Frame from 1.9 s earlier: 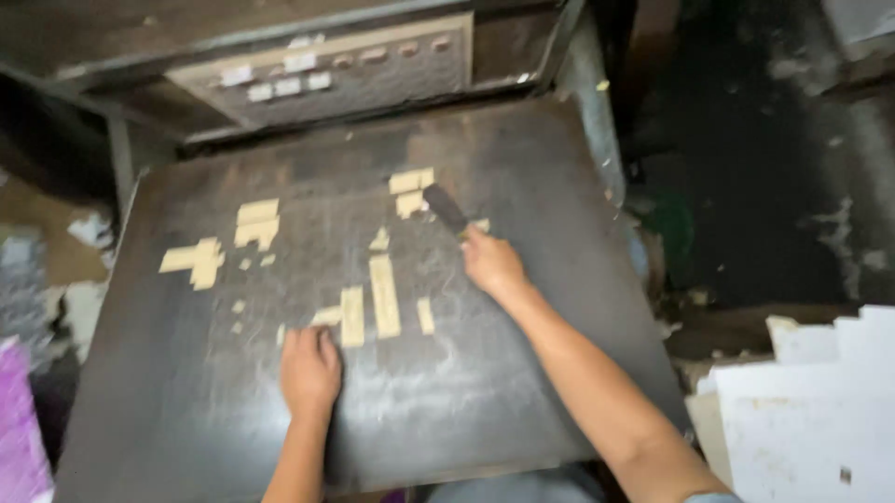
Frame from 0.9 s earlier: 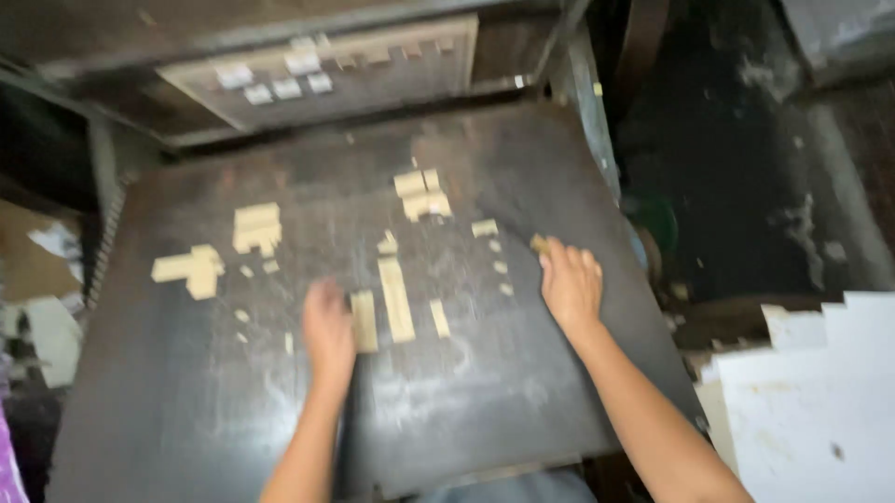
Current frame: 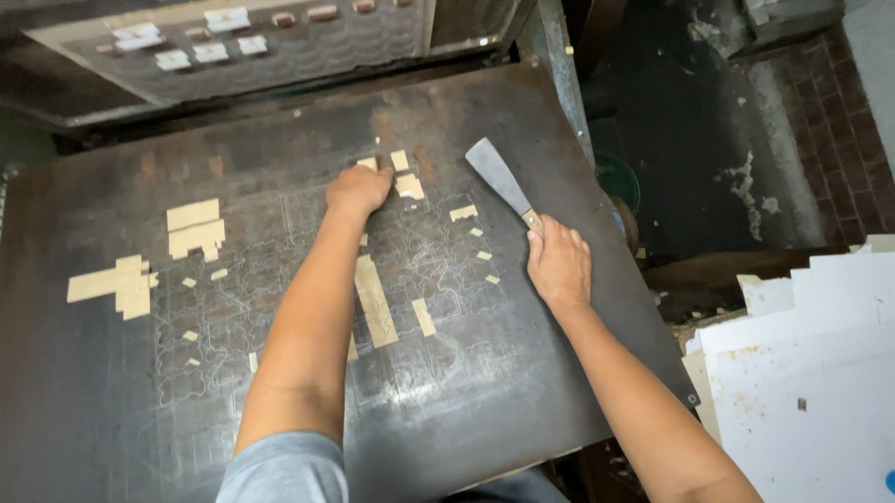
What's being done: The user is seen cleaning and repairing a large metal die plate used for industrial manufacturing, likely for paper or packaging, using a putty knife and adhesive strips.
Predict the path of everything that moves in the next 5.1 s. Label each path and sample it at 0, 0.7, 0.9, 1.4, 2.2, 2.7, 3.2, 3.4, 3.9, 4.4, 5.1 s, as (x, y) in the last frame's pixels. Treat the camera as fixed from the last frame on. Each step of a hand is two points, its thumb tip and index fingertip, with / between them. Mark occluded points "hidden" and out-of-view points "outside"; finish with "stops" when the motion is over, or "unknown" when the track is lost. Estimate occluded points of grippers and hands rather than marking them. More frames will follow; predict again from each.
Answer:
putty knife with wooden handle: (515, 198) (527, 196) (545, 216) (577, 372) (698, 457) (726, 461) (733, 437) (734, 425) (706, 412) (731, 428) (695, 450)
rusty metal strip: (372, 165) (309, 162) (316, 282) outside outside outside outside outside outside outside outside
tan masking tape scraps: (368, 163) (297, 140) (289, 266) outside outside outside outside outside outside outside outside
left hand: (385, 164)/(370, 179) (321, 150)/(342, 158) (335, 219)/(362, 220) (504, 419)/(511, 411) outside outside (680, 483)/(660, 490) outside/(684, 494) (667, 476)/(662, 471) (580, 410)/(570, 406) (649, 444)/(630, 459)
right hand: (533, 235)/(543, 219) (541, 237)/(553, 223) (553, 243)/(569, 233) (548, 426)/(538, 396) outside outside (715, 490)/(693, 479) (707, 484)/(690, 482) (678, 472)/(663, 466) (705, 494)/(686, 461) (700, 493)/(705, 466)

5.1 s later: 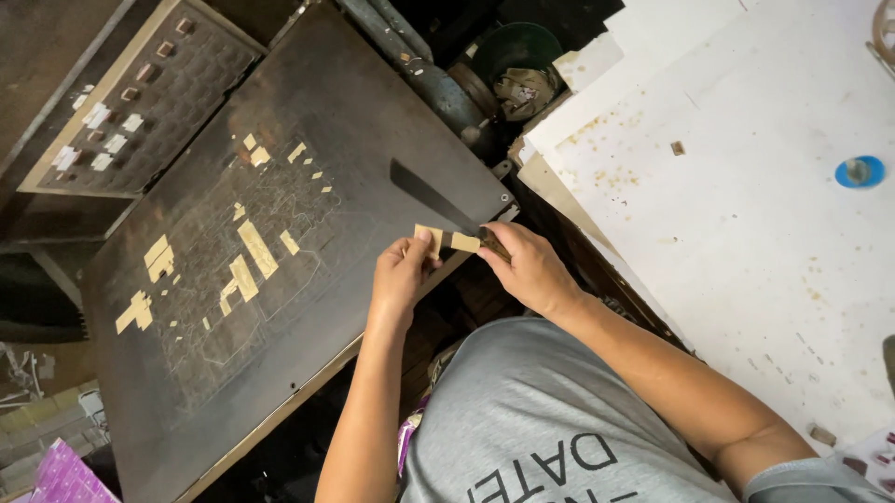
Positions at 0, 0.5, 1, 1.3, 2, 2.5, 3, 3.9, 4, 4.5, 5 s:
putty knife with wooden handle: (454, 214) (459, 225) (590, 153) (581, 174) (589, 172) (578, 188) (587, 180) (577, 192) (595, 169) (778, 29) (807, 47)
rusty metal strip: (447, 240) (457, 253) (538, 182) (505, 207) (513, 199) (509, 218) (512, 218) (516, 218) (527, 209) (742, 54) (774, 54)
tan masking tape scraps: (428, 239) (423, 279) (439, 265) (499, 238) (479, 239) (488, 239) (497, 238) (498, 252) (500, 248) (467, 98) hidden
left hand: (421, 228)/(433, 250) (405, 270)/(405, 292) (425, 260)/(430, 237) (526, 229)/(524, 224) (510, 222)/(514, 220) (512, 226)/(520, 234) (488, 232)/(487, 232) (518, 243)/(513, 245) (502, 229)/(500, 232) (476, 93)/(485, 91) (530, 73)/(508, 77)
right hand: (480, 248)/(486, 225) (494, 239)/(502, 225) (556, 213)/(562, 211) (539, 231)/(549, 223) (543, 233)/(543, 217) (536, 244)/(536, 237) (568, 229)/(553, 209) (543, 240)/(542, 232) (560, 224)/(557, 220) (779, 56)/(787, 49) (823, 64)/(824, 53)

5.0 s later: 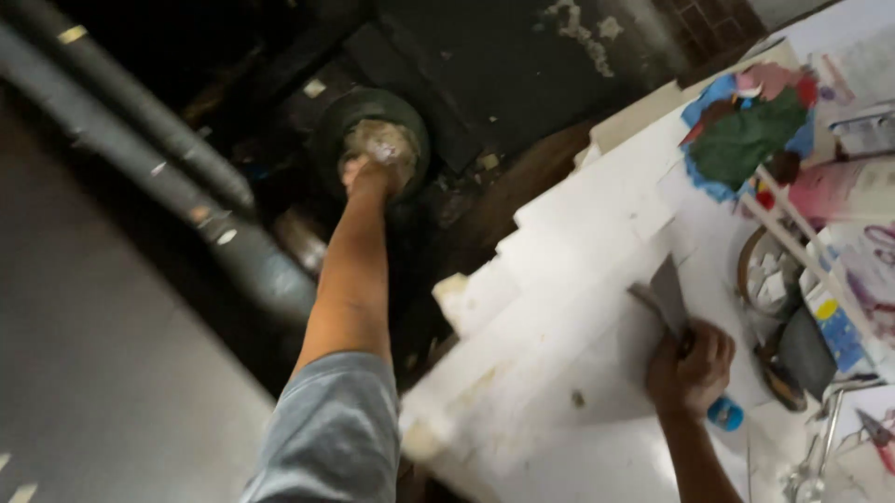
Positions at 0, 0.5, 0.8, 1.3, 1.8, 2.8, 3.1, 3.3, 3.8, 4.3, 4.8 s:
putty knife with wooden handle: (673, 310) (688, 344) (670, 316) (745, 345) outside outside outside outside outside outside outside
rusty metal strip: (646, 299) (650, 330) (639, 307) (689, 297) outside outside outside outside outside outside outside
left hand: (395, 169)/(363, 157) (360, 174)/(341, 150) (356, 174)/(346, 156) outside outside outside outside outside outside outside outside
right hand: (683, 335)/(686, 328) (686, 349)/(694, 341) (681, 339)/(688, 328) (672, 341)/(674, 341) outside outside outside outside outside outside outside

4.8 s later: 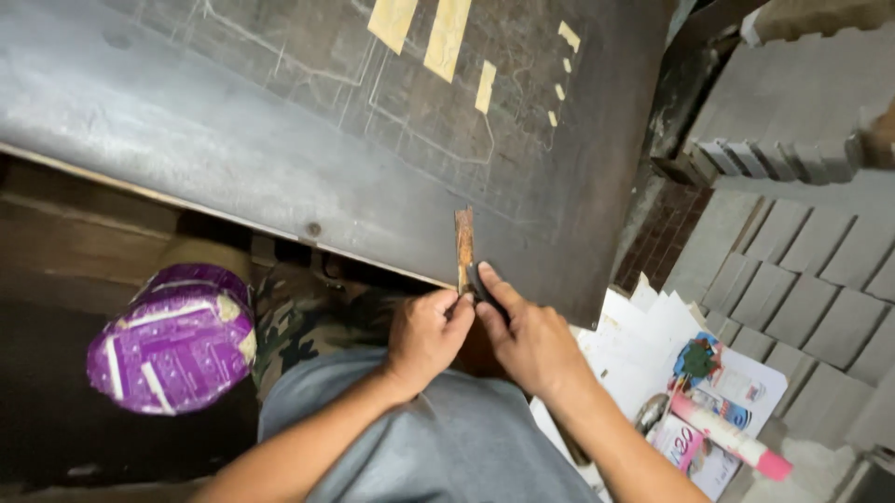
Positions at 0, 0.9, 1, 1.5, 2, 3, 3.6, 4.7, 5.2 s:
putty knife with wooden handle: (482, 291) (484, 293) (487, 294) (491, 296) (487, 286) (467, 145) (487, 279) (484, 276) (455, 202)
left hand: (468, 293)/(454, 312) (469, 296)/(455, 315) (469, 297)/(456, 316) (471, 289)/(458, 308) (472, 283)/(465, 304) (472, 269)/(455, 290) (474, 281)/(460, 299) (475, 285)/(462, 301) (475, 285)/(458, 307)
right hand: (481, 307)/(484, 262) (484, 310)/(486, 268) (482, 305)/(482, 262) (489, 310)/(490, 267) (486, 299)/(486, 260) (460, 149)/(467, 114) (488, 301)/(490, 261) (483, 291)/(485, 252) (462, 233)/(465, 195)

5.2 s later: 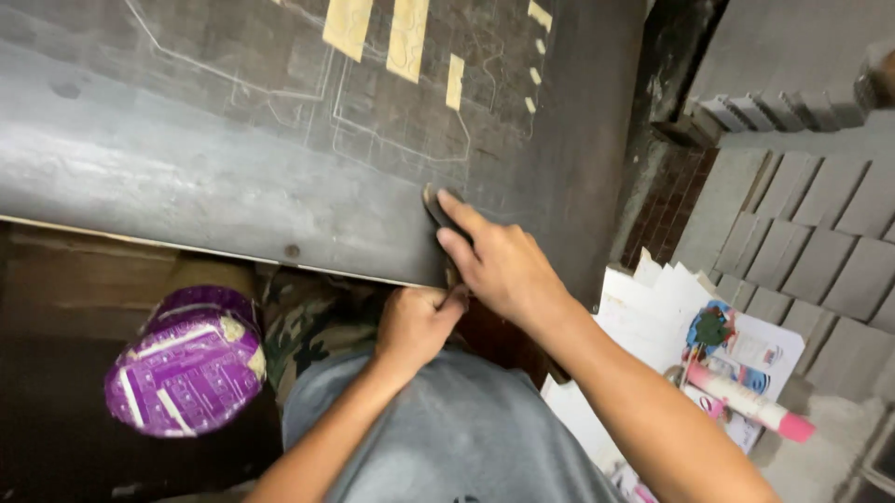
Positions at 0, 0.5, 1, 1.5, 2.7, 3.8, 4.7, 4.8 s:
putty knife with wooden handle: (442, 215) (478, 280) (475, 278) (471, 277) (481, 297) (439, 283) (436, 274) (435, 274)
rusty metal strip: (452, 274) (453, 240) (444, 239) (445, 246) (456, 249) (413, 216) stops
left hand: (466, 292)/(450, 314) (470, 287)/(449, 308) (461, 281)/(458, 297) (463, 288)/(458, 305) (466, 288)/(455, 307) (416, 269)/(417, 274) stops
right hand: (451, 247)/(451, 206) (476, 294)/(477, 257) (475, 296)/(474, 257) (467, 289)/(469, 254) (472, 299)/(473, 261) (449, 312)/(434, 259) (444, 297)/(435, 254) (443, 296)/(434, 252)

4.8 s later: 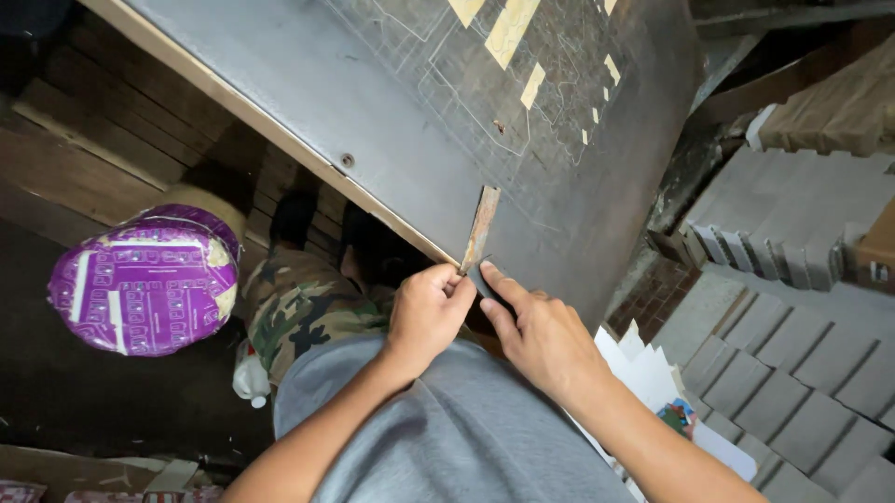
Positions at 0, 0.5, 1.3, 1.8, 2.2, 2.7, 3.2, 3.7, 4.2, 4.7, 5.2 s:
putty knife with wooden handle: (484, 284) (486, 286) (490, 291) (498, 290) (548, 342) (501, 295) (500, 286) (500, 283) (499, 283) (496, 279) (494, 273)
rusty metal strip: (480, 229) (484, 233) (480, 236) (484, 237) (489, 237) (494, 236) (496, 235) (496, 236) stops
left hand: (468, 278)/(462, 290) (472, 282)/(466, 296) (471, 284)/(469, 300) (475, 285)/(471, 292) (483, 282)/(472, 289) (482, 280)/(475, 287) (481, 277)/(475, 288) (482, 278)/(477, 288) (484, 278)/(479, 294) (486, 281)/(480, 293) (485, 291)/(479, 298)
right hand: (487, 305)/(488, 264) (486, 309)/(490, 270) (489, 307)/(493, 267) (494, 305)/(500, 262) (535, 317)/(527, 305) (498, 311)/(509, 269) (498, 304)/(504, 265) (501, 304)/(504, 266) (499, 303)/(505, 266) (497, 300)/(504, 263) (496, 289)/(504, 257)

